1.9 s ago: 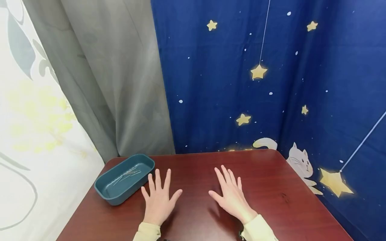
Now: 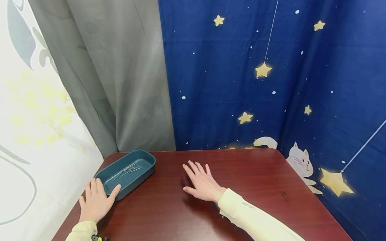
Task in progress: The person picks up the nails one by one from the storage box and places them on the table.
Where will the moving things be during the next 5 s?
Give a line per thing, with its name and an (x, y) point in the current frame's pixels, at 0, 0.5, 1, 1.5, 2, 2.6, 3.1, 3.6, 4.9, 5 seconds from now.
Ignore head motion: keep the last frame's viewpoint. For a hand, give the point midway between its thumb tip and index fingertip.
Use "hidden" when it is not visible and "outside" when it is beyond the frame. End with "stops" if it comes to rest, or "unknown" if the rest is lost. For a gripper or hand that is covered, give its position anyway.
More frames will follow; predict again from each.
teal plastic storage box: (125, 174) (127, 174) (135, 175) (150, 175) (163, 177) (175, 177) (185, 177) (191, 178) (199, 184) (199, 183)
left hand: (102, 184) (105, 183) (111, 184) (126, 182) (139, 182) unknown

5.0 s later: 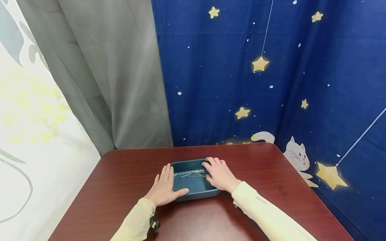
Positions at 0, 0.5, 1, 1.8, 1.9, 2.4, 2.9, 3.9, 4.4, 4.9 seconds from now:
thin metal nail: hidden hidden hidden hidden hidden hidden (198, 166) (207, 157) (216, 157) (224, 164)
right hand: (200, 171) (194, 175) (197, 178) (198, 175) (198, 175) (196, 172) (197, 168) (207, 160) (216, 161) (224, 168)

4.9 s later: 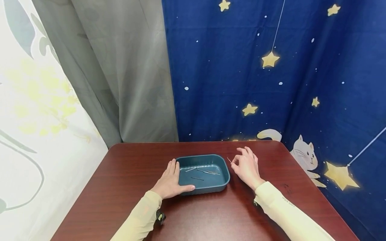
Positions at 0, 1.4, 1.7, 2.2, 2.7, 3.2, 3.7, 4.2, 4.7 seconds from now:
thin metal nail: (230, 161) (232, 176) (232, 176) (232, 176) hidden hidden hidden hidden hidden
right hand: (230, 165) (230, 177) (230, 177) (230, 178) (229, 170) (214, 167) (208, 170) stops

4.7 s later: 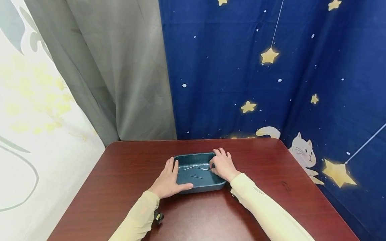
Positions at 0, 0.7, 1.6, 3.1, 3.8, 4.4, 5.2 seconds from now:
thin metal nail: hidden hidden hidden (204, 168) (209, 166) (221, 165) (233, 169)
right hand: (208, 170) (211, 170) (210, 171) (204, 172) (209, 168) (222, 168) (233, 173)

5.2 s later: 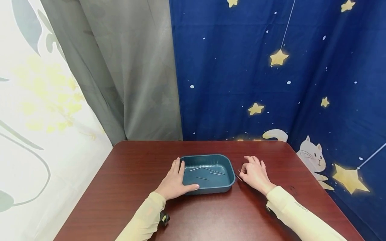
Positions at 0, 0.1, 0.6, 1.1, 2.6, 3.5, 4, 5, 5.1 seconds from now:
right hand: (240, 175) (240, 176) (241, 179) (242, 179) (241, 177) (220, 171) (216, 173) stops

